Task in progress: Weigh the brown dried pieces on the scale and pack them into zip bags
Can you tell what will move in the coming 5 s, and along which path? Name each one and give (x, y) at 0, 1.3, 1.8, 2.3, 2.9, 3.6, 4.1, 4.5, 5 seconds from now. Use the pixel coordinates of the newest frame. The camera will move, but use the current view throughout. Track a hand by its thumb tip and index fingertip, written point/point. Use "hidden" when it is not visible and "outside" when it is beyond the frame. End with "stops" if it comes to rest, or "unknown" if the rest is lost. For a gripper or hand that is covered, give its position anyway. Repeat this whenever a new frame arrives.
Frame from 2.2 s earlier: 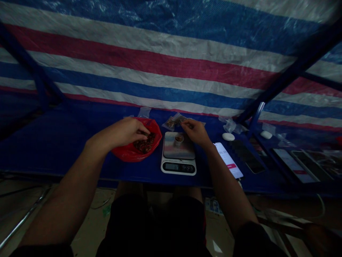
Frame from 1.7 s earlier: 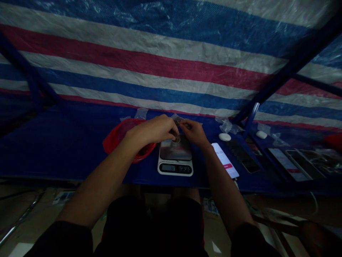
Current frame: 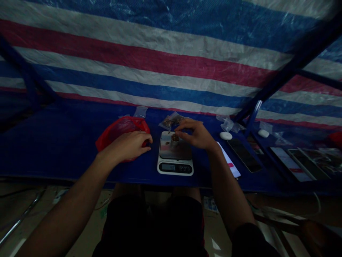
left hand: (150, 147)/(152, 144) (167, 132)/(168, 133) (168, 131)/(170, 131) (168, 131)/(171, 132) (176, 133)/(179, 131) (171, 128)/(172, 130) unknown
right hand: (175, 133)/(173, 134) (179, 138)/(177, 137) (182, 128)/(179, 127) (182, 127)/(180, 126) (182, 131)/(182, 132) (180, 139)/(181, 141) (181, 129)/(184, 134) (181, 127)/(184, 132) (180, 127)/(183, 131)

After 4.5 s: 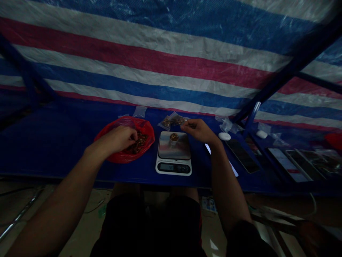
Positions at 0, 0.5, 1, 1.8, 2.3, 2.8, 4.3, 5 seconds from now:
left hand: (134, 141)/(137, 142) (144, 137)/(146, 136) (171, 133)/(176, 134) (172, 135)/(176, 135) (175, 134)/(178, 134) (177, 137)/(180, 137) (172, 137)/(179, 131) (167, 133)/(172, 130)
right hand: (179, 127)/(182, 132) (179, 127)/(182, 131) (179, 126)/(181, 131) (177, 135)/(177, 135) (177, 132)/(177, 132) (178, 131)/(178, 132) (179, 130)/(178, 131) (179, 128)/(179, 130)

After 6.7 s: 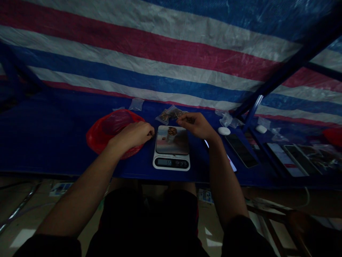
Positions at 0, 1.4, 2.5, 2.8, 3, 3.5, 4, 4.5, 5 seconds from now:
small clear plastic cup: (172, 134) (172, 134) (172, 134) (172, 134) (172, 134) (174, 132) (172, 130) (174, 122) (177, 117)
small clear zip bag: (137, 104) (137, 104) (151, 108) (156, 126) (159, 129) (164, 130) (165, 128) (166, 123) (170, 120)
left hand: (151, 135)/(153, 138) (134, 130)/(138, 129) (154, 114)/(156, 106) (158, 133)/(160, 124) (164, 138)/(162, 125) (168, 140)/(165, 128) (171, 139)/(167, 127) (175, 131)/(175, 120) (181, 126)/(182, 110)
right hand: (177, 123)/(177, 125) (178, 121)/(177, 124) (182, 135)/(175, 128) (176, 140)/(173, 129) (175, 140)/(173, 131) (174, 137)/(172, 131) (171, 138)/(170, 130) (172, 127)/(169, 118) (175, 119)/(172, 106)

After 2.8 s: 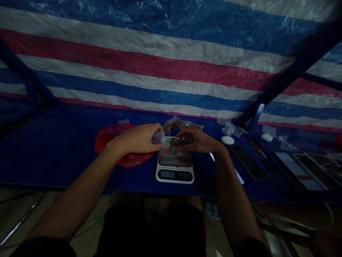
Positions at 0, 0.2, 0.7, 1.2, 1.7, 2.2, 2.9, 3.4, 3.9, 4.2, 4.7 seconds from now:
small clear plastic cup: (174, 145) (175, 145) (177, 143) (174, 142) (175, 134) (179, 129) (176, 142) stops
small clear zip bag: (159, 138) (162, 140) (167, 141) (168, 139) (169, 134) (172, 132) (164, 126) (159, 130) stops
left hand: (161, 145)/(162, 135) (167, 150)/(164, 136) (170, 151)/(168, 139) (174, 150)/(170, 138) (178, 142)/(178, 131) (183, 138)/(183, 122) (165, 122)/(162, 117) (153, 122)/(148, 121) (133, 154)/(135, 149) (140, 154)/(142, 150) (138, 143)/(143, 144)
right hand: (178, 151)/(175, 140) (177, 151)/(175, 141) (176, 148)/(175, 142) (174, 149)/(172, 141) (175, 138)/(171, 130) (177, 132)/(174, 118) (176, 146)/(172, 136) (175, 134)/(175, 132) (179, 127)/(178, 129) stops

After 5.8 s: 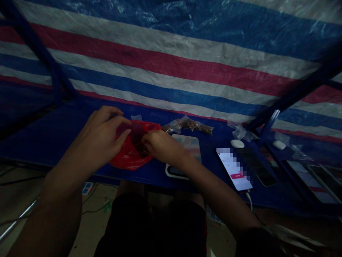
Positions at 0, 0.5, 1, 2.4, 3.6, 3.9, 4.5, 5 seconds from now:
left hand: (133, 133)/(132, 130) (146, 146)/(148, 142) unknown
right hand: (150, 142)/(145, 143) (153, 143)/(151, 143) (155, 141)/(153, 143) (187, 138)/(183, 138) (193, 138)/(189, 140) (189, 130)/(185, 133) (187, 132)/(185, 136) (206, 137)/(203, 140)

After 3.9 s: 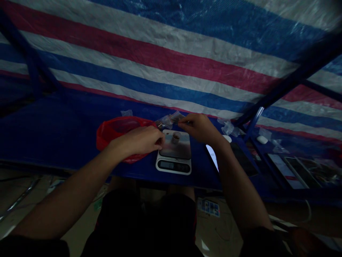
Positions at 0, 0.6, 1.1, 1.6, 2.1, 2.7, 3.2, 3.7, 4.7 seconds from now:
red plastic bag of brown dried pieces: (127, 138) (127, 138) (127, 138) (127, 138) (127, 138) (124, 126) (131, 135) (128, 140) (128, 140)
left hand: (159, 144)/(162, 146) (165, 136)/(165, 138) (167, 125)/(170, 128) (173, 131)/(175, 133) (158, 122)/(158, 123) (112, 129)/(112, 112) (118, 131)/(123, 125) unknown
right hand: (179, 125)/(176, 128) (177, 128)/(176, 132) (197, 133)/(194, 136) (199, 135)/(196, 138) (181, 131)/(176, 133) (158, 117)/(152, 118) (145, 130)/(140, 134) (143, 134)/(139, 139) (174, 132)/(169, 131)

